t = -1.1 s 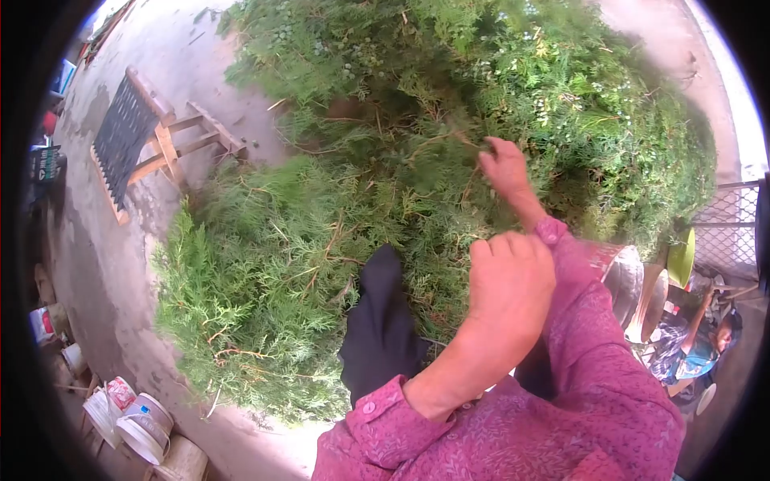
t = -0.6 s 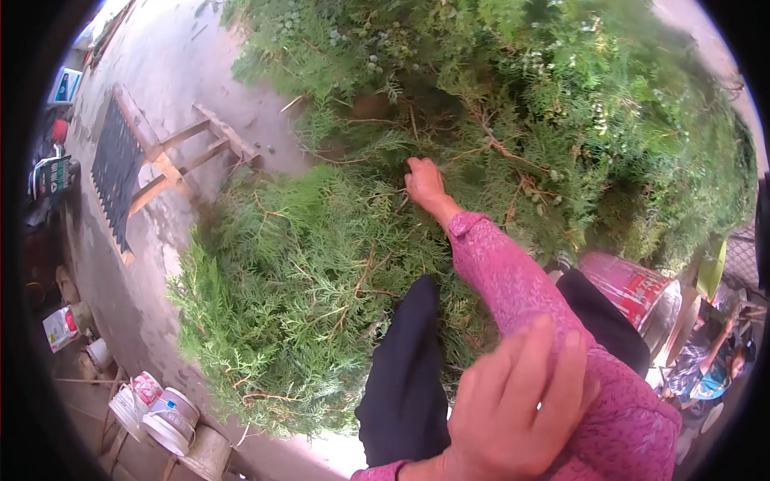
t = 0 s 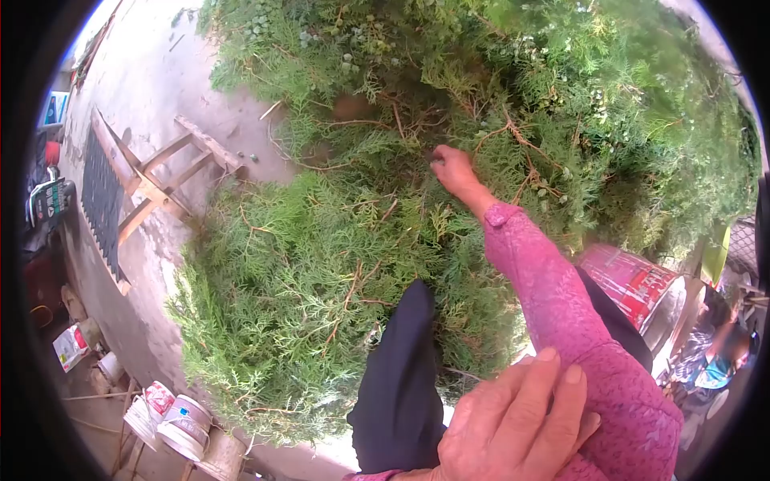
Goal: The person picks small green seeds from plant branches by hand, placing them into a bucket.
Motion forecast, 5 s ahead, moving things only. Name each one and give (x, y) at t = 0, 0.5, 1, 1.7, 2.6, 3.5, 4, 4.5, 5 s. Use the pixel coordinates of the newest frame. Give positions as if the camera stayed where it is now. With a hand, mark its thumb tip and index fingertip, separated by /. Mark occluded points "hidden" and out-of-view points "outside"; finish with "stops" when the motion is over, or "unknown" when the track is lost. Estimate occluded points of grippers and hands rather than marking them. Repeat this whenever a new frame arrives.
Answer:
forked cypress branch with green seeds: (520, 137) (520, 137) (520, 137) (520, 137) (520, 137) (520, 137) (520, 137) (520, 137) (541, 150)
small handful of green seeds: hidden (448, 168) (443, 215) (548, 370) hidden hidden hidden hidden hidden
left hand: (568, 405)/(576, 374) (587, 422)/(597, 398) (581, 441)/(581, 423) (557, 427)/(546, 406) (545, 446)/(556, 425) (572, 365)/(575, 352) (577, 378)/(579, 366) (559, 384)/(562, 372) (554, 384)/(554, 361)
right hand: (436, 164)/(437, 159) (449, 165)/(447, 159) (448, 217)/(449, 213) (557, 365)/(550, 358) (668, 362)/(679, 351) (520, 195)/(526, 176) (580, 211)/(575, 204) (546, 231)/(558, 212) (580, 238)/(584, 220)

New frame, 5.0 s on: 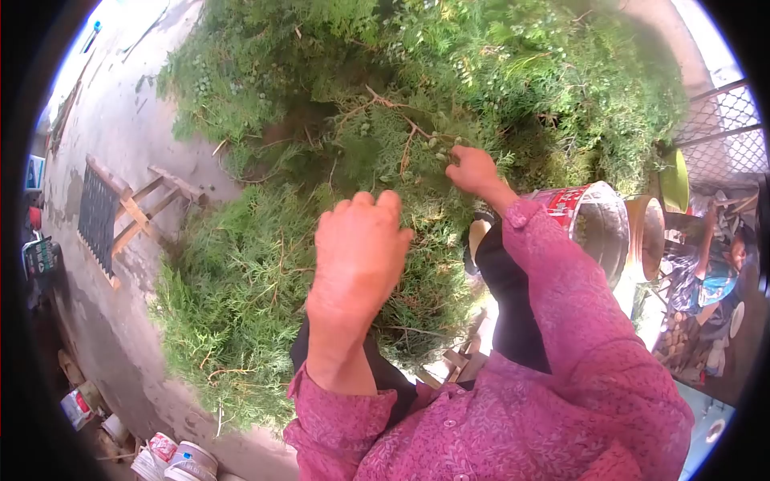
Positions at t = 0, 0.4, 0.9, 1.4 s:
forked cypress branch with green seeds: (399, 115) (364, 127) (312, 161) (329, 155)
left hand: (399, 237)/(383, 212) (392, 169)/(353, 154) (373, 134)/(375, 152) (413, 120)/(413, 133)
right hand: (452, 168)/(455, 155) (483, 197)/(474, 180) (464, 169)/(451, 136) (438, 161)/(441, 128)

